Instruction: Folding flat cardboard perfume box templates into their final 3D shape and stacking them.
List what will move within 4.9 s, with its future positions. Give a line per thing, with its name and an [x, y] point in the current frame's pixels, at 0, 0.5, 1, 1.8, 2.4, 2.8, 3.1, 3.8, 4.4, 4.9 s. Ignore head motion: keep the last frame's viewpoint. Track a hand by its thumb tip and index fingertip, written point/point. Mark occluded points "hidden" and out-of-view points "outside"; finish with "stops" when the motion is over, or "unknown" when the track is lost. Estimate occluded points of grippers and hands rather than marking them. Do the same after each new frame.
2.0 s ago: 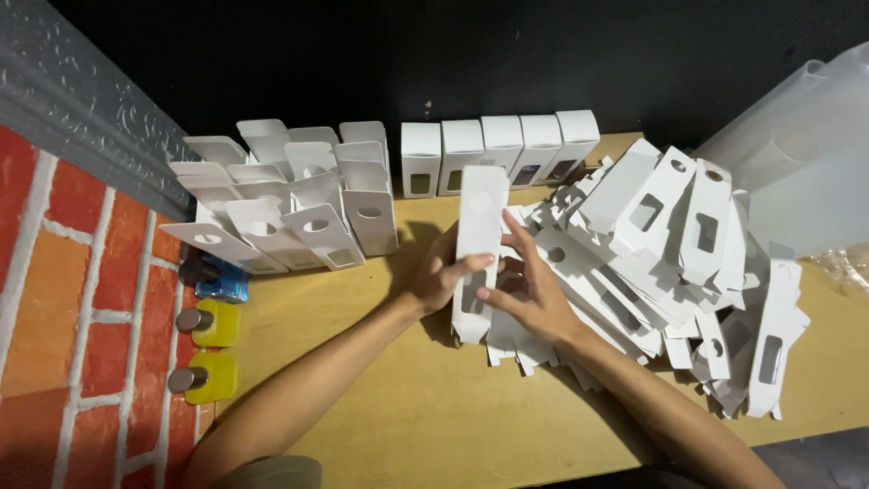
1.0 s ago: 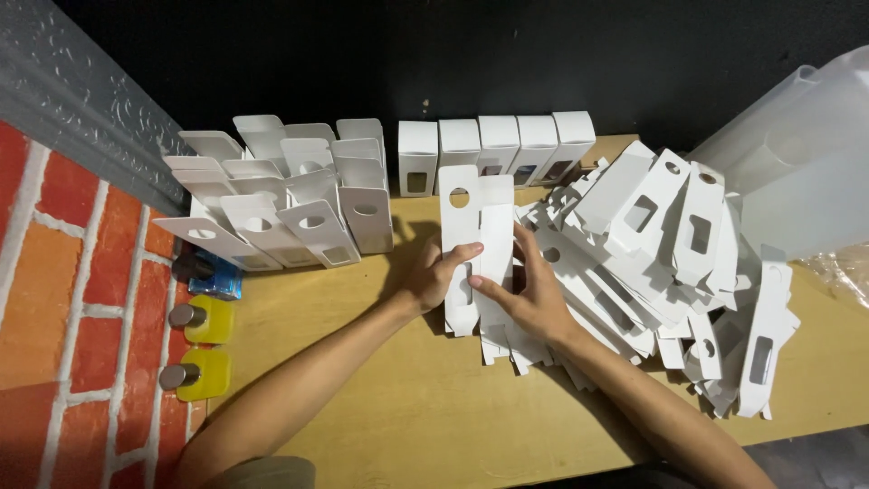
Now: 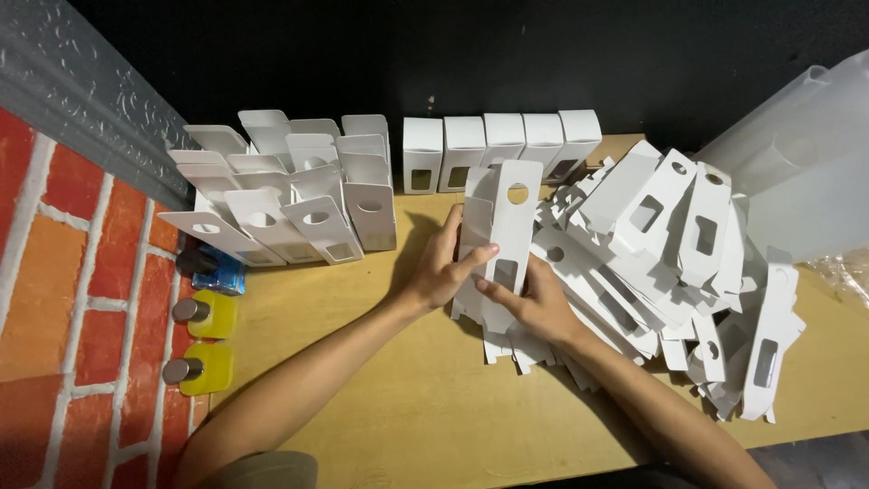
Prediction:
white cardboard perfume box with window: [496, 251] [505, 253] [492, 253] [500, 245] [497, 246] [485, 242] [486, 246] [522, 231] [529, 231] [532, 230]
left hand: [492, 255]/[480, 223] [503, 275]/[492, 225] [486, 260]/[489, 213] [487, 239]/[476, 186] [496, 240]/[493, 204] [478, 219]/[462, 200] [485, 223]/[469, 200] [486, 319]/[507, 198] [484, 320]/[504, 214] [512, 315]/[506, 210]
right hand: [485, 283]/[481, 259] [492, 284]/[487, 267] [487, 280]/[497, 225] [485, 291]/[512, 204] [489, 286]/[517, 205] [497, 300]/[530, 206] [474, 329]/[504, 228] [500, 321]/[530, 228] [507, 323]/[541, 224] [520, 331]/[533, 241]

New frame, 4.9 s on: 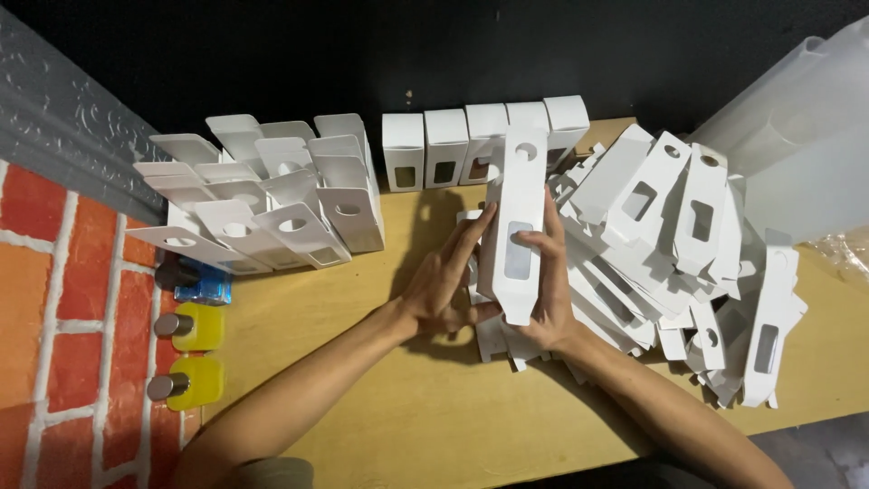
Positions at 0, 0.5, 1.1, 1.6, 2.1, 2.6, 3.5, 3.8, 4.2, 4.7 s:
white cardboard perfume box with window: [517, 228] [512, 233] [505, 231] [507, 227] [512, 226] [512, 222] [509, 222] [507, 221] stops
left hand: [501, 316]/[491, 207] [491, 307]/[481, 209] [478, 300]/[478, 202] [488, 311]/[482, 199] [498, 334]/[488, 203] [508, 314]/[483, 201] [501, 298]/[482, 201] [498, 300]/[482, 200] [499, 307]/[482, 203] [497, 299]/[476, 202]
right hand: [508, 334]/[519, 240] [484, 326]/[512, 245] [511, 328]/[530, 213] [505, 321]/[531, 214] [512, 309]/[538, 205] [526, 307]/[536, 212] [523, 314]/[523, 212] [527, 313]/[524, 209] [517, 309]/[525, 209] [505, 310]/[511, 221]

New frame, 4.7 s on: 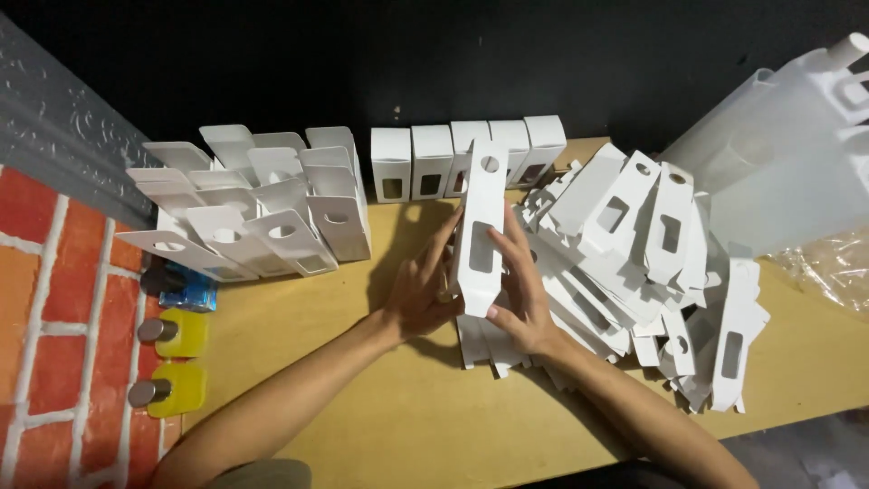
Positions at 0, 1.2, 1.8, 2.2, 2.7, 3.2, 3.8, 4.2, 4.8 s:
left hand: [478, 304]/[459, 212] [464, 291]/[456, 218] [464, 295]/[459, 221] [473, 301]/[461, 222] [462, 319]/[461, 234] [444, 289]/[470, 237] [448, 303]/[481, 242] [463, 282]/[479, 238] [467, 285]/[485, 244]
right hand: [486, 315]/[491, 229] [480, 301]/[486, 234] [482, 304]/[489, 235] [466, 315]/[484, 249] [461, 302]/[486, 248] [461, 295]/[484, 240] [481, 292]/[508, 224] [473, 293]/[502, 220] [480, 289]/[503, 226]

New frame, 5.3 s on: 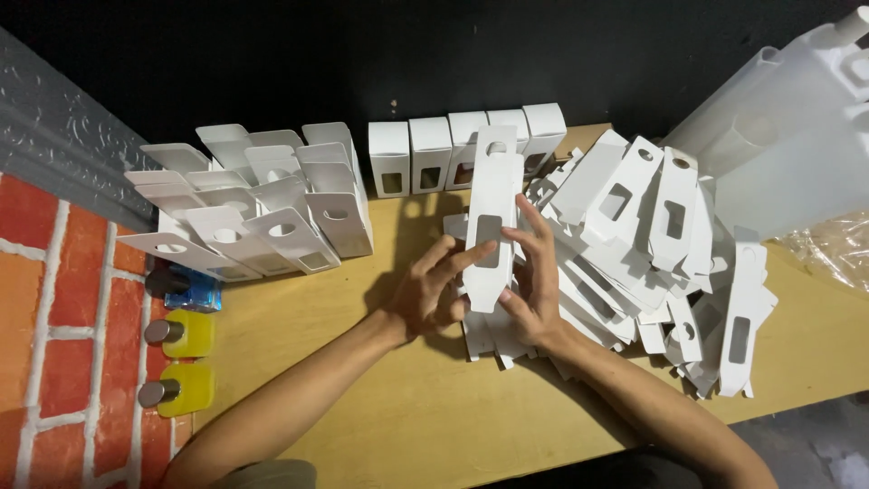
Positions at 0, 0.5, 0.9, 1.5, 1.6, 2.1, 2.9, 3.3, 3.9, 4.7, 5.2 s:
white cardboard perfume box with window: [492, 223] [475, 246] [469, 261] [479, 269] [478, 265] [478, 264] [468, 248] [492, 236] [486, 250] [481, 236] [488, 233]
left hand: [470, 295]/[489, 246] [455, 256]/[438, 185] [469, 264]/[471, 222] [472, 274]/[471, 220] [467, 272]/[468, 220] [470, 266]/[472, 227] [449, 255]/[457, 204] [472, 301]/[481, 222] [465, 289]/[476, 232] [471, 288]/[477, 230] [481, 293]/[488, 238]
right hand: [501, 292]/[505, 227] [505, 320]/[488, 272] [486, 288]/[497, 227] [486, 280]/[489, 237] [486, 277]/[490, 227] [486, 274]/[492, 233] [456, 324]/[474, 248] [476, 309]/[496, 224] [472, 333]/[471, 258] [493, 286]/[507, 247] [505, 287]/[519, 256]

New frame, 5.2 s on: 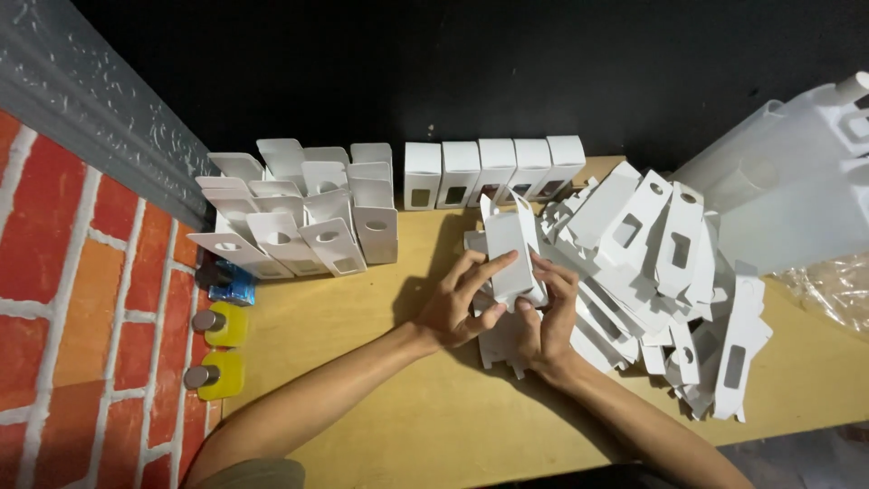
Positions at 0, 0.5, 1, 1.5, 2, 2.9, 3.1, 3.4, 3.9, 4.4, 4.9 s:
white cardboard perfume box with window: [512, 253] [504, 251] [502, 248] [507, 250] [509, 251] [517, 253] [516, 252] [519, 260] [517, 255] [524, 244] [533, 273]
left hand: [503, 306]/[512, 257] [490, 302]/[501, 250] [492, 302]/[502, 254] [491, 307]/[505, 259] [488, 307]/[509, 258] [500, 306]/[514, 258] [505, 319]/[510, 251] [514, 318]/[513, 253] [507, 328]/[505, 253] [505, 306]/[490, 231] [517, 308]/[511, 262]
right hand: [525, 302]/[539, 275] [509, 300]/[528, 264] [511, 299]/[521, 262] [512, 304]/[522, 268] [514, 302]/[520, 271] [518, 309]/[524, 269] [523, 308]/[520, 270] [518, 309]/[519, 275] [512, 310]/[517, 277] [528, 292]/[535, 261] [516, 307]/[549, 264]

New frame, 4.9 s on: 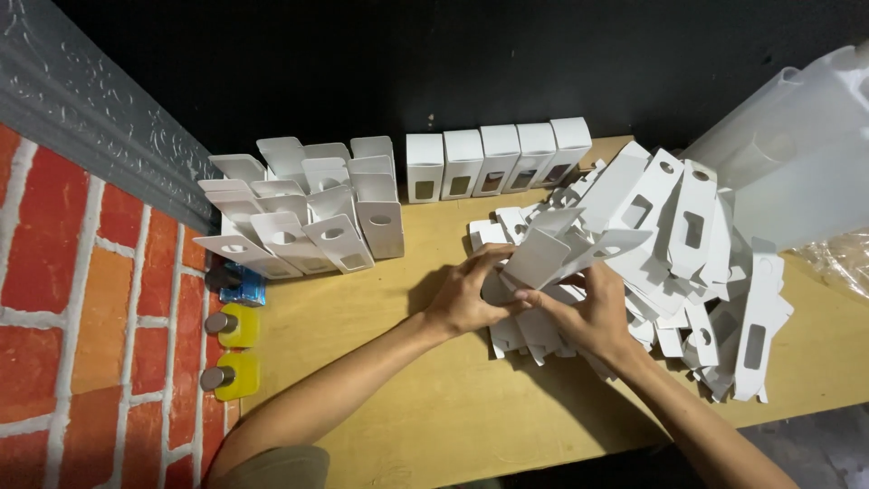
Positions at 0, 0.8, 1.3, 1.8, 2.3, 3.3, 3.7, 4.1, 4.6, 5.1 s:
white cardboard perfume box with window: [540, 261] [522, 278] [525, 298] [525, 295] [523, 290] [526, 272] [527, 271] [524, 271] stops
left hand: [526, 297]/[518, 252] [522, 316]/[518, 225] [532, 314]/[537, 263] [529, 317]/[532, 267] [524, 317]/[530, 263] [522, 302]/[512, 256] [526, 304]/[521, 250] [527, 304]/[517, 255] [519, 302]/[515, 253] [523, 308]/[506, 252]
right hand: [525, 297]/[557, 251] [525, 302]/[535, 257] [521, 311]/[523, 270] [517, 312]/[521, 265] [518, 310]/[519, 264] [528, 295]/[546, 253] [524, 297]/[541, 260] [521, 296]/[537, 257] [517, 299]/[534, 258] [511, 303]/[530, 253]

